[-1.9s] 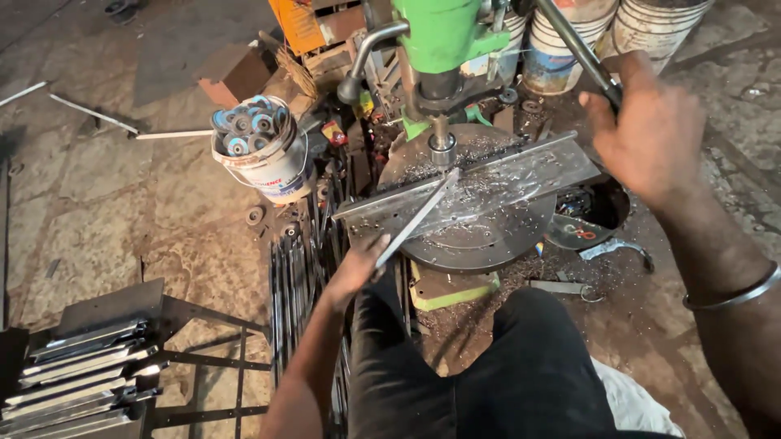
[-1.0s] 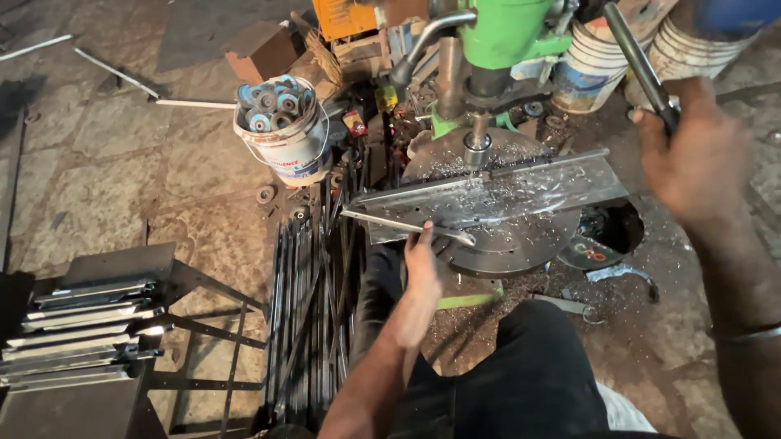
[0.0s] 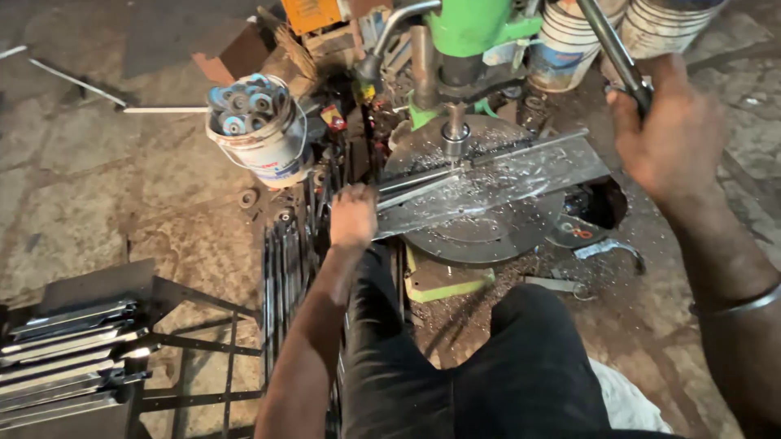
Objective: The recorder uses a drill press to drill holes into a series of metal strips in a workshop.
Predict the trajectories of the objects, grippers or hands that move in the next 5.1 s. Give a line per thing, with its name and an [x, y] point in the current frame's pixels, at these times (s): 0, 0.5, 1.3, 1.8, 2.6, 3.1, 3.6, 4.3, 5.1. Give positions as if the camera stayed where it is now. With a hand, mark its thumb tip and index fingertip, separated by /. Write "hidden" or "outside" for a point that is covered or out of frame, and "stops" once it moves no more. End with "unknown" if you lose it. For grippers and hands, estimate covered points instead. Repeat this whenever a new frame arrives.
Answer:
drill press feed lever with black grip: [619, 55] [614, 63] [609, 53] [594, 46] [576, 50] [570, 50] [564, 51] [611, 9] [611, 9]
right hand: [616, 98]/[651, 78] [610, 101]/[637, 76] [593, 109]/[626, 100] [586, 107]/[610, 82] [587, 122]/[612, 118] [621, 133]/[634, 127] [584, 114]/[599, 118] [524, 61]/[529, 61] [519, 39]/[533, 43]

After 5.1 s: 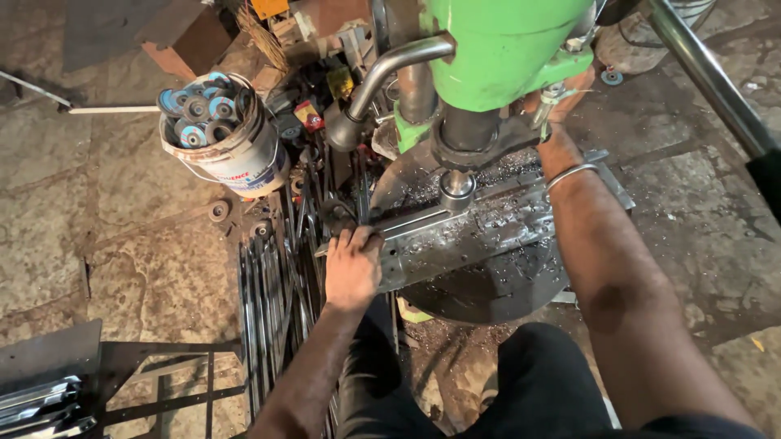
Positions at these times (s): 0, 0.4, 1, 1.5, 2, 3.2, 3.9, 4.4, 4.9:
narrow silver metal strip: [405, 227] [403, 229] [414, 234] [414, 236] [413, 274] [415, 239] [414, 237] [419, 237] [425, 236]
drill press feed lever with black grip: [714, 88] [714, 88] [756, 128] [777, 156] outside [752, 167] [747, 166] [738, 164] [735, 161]
left hand: [375, 251]/[379, 241] [376, 252]/[380, 240] [391, 254]/[382, 241] [383, 262]/[375, 248] [374, 281]/[366, 272] [397, 257]/[383, 245] [395, 255]/[381, 238] [399, 258]/[388, 242] [409, 252]/[396, 238]
right hand: [527, 54]/[543, 57] [567, 46]/[550, 41] [745, 149]/[777, 136] [738, 172]/[763, 156] [757, 194]/[769, 180] [717, 184]/[740, 171] [712, 187]/[732, 179] [699, 188]/[723, 178] [696, 190]/[717, 182]

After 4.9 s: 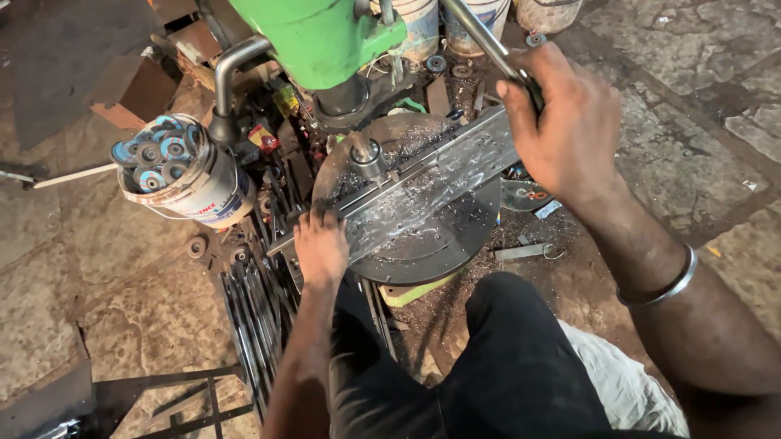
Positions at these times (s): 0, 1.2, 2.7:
drill press feed lever with black grip: [487, 44] [564, 20] [517, 33]
right hand: [505, 85]/[517, 75] [574, 85]/[590, 77] [530, 82]/[553, 84]

